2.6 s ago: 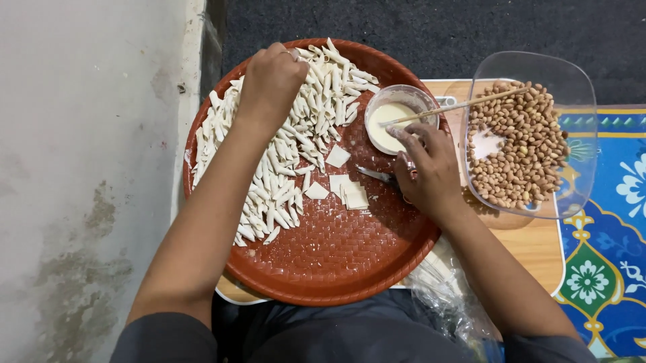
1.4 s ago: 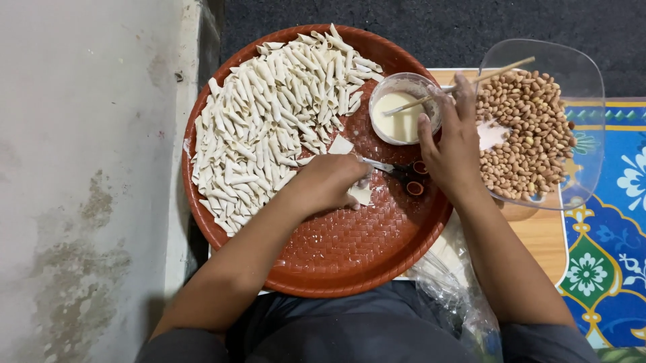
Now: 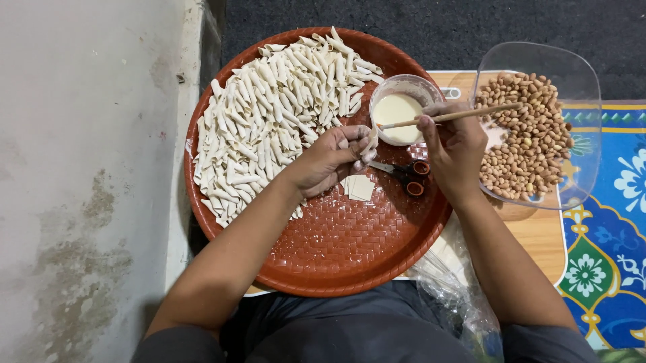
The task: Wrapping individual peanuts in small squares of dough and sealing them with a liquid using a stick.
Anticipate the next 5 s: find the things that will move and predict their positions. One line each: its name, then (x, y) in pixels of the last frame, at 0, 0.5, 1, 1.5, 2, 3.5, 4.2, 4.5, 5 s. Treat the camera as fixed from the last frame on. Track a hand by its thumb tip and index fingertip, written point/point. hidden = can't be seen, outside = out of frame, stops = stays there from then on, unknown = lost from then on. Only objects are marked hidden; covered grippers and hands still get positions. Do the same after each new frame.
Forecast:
wooden-handled brush: (451, 116) (478, 120) (510, 125) (506, 130) (501, 137) (494, 136) (496, 135) (461, 103) (458, 90)
small dough square: (371, 139) (376, 107) (384, 112) stops
left hand: (368, 140)/(372, 144) (370, 118)/(367, 112) (377, 122)/(369, 119) (382, 123)/(374, 119) (382, 124)/(374, 121) (382, 128)/(376, 121) (383, 125)/(374, 126) (379, 126)/(374, 120) (378, 126)/(377, 119)
right hand: (427, 113)/(431, 111) (456, 111)/(447, 114) (501, 114)/(496, 116) (493, 117)/(498, 115) (484, 119)/(491, 118) (473, 125)/(483, 126) (475, 118)/(483, 119) (448, 109)/(500, 71) (492, 159)/(493, 152)

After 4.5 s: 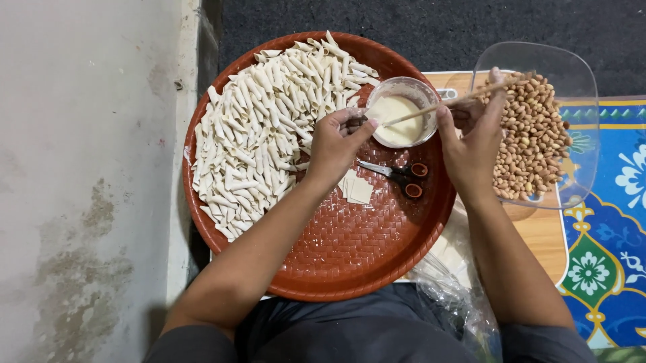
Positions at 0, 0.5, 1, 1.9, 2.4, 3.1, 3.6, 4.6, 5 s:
wooden-handled brush: (454, 101) (448, 88) stops
small dough square: (378, 113) (378, 112) (382, 116) (397, 124) (396, 122) (397, 127) stops
left hand: (373, 126)/(368, 119) (372, 126)/(372, 119) (376, 127)/(372, 123) (387, 134)/(384, 134) (388, 133)/(386, 134) (390, 136)/(389, 136) (392, 137)/(390, 139) (391, 127)/(388, 143) (389, 128)/(392, 145)
right hand: (442, 108)/(492, 68) (487, 156)/(488, 149) (470, 122)/(471, 117) (407, 133)/(407, 138) (411, 135)/(406, 139) (408, 134)/(407, 142) (411, 132)/(412, 138) stops

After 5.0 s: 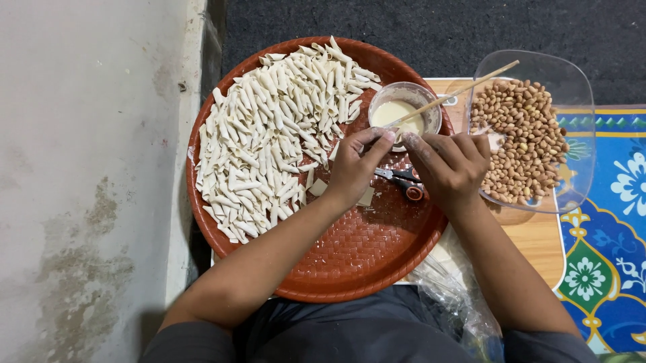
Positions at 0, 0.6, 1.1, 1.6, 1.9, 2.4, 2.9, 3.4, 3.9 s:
left hand: (393, 133)/(395, 150) (401, 144)/(394, 146) (401, 140)/(394, 148) (409, 144)/(391, 149) (408, 150)/(391, 150) (404, 151)/(394, 153) (396, 148)/(387, 152) (397, 154)/(393, 140) (407, 150)/(396, 141)
right hand: (416, 136)/(417, 142) (415, 135)/(419, 139) (416, 137)/(415, 141) (419, 149)/(409, 143) (417, 149)/(403, 142) (412, 151)/(400, 137) (405, 157)/(394, 135) (403, 154)/(403, 138) (414, 141)/(416, 134)

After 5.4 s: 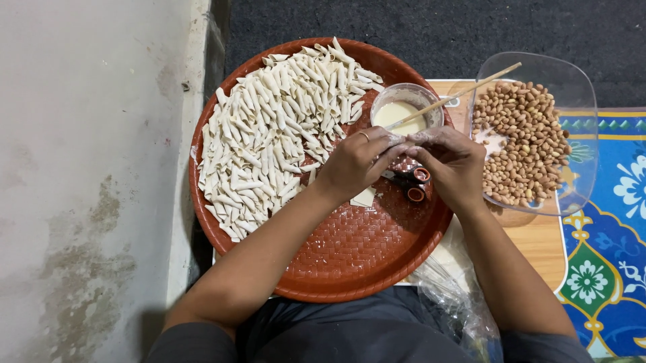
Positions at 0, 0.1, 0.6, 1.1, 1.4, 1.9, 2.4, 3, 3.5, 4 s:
wooden-handled brush: (454, 96) (454, 96) (454, 96) (454, 96) (454, 96) (454, 96) (454, 96) (454, 96) (464, 95) (484, 102)
small dough square: (408, 141) (407, 142) (405, 140) (406, 143) (407, 138) (341, 101) (278, 67) hidden hidden hidden
left hand: (401, 146)/(394, 149) (401, 147)/(395, 149) (402, 150)/(397, 138) (403, 149)/(397, 150) (397, 139)/(393, 141) (364, 107)/(365, 106) (270, 74)/(275, 65) (376, 187)/(387, 172) (301, 92)/(274, 86) (336, 190)/(344, 161)
right hand: (407, 147)/(415, 133) (406, 148)/(414, 139) (413, 147)/(419, 133) (409, 150)/(415, 139) (415, 145)/(422, 132) (414, 138)/(431, 110) (434, 124)/(448, 98) (417, 127)/(431, 92) (430, 122)/(444, 90) (449, 116)/(458, 113)

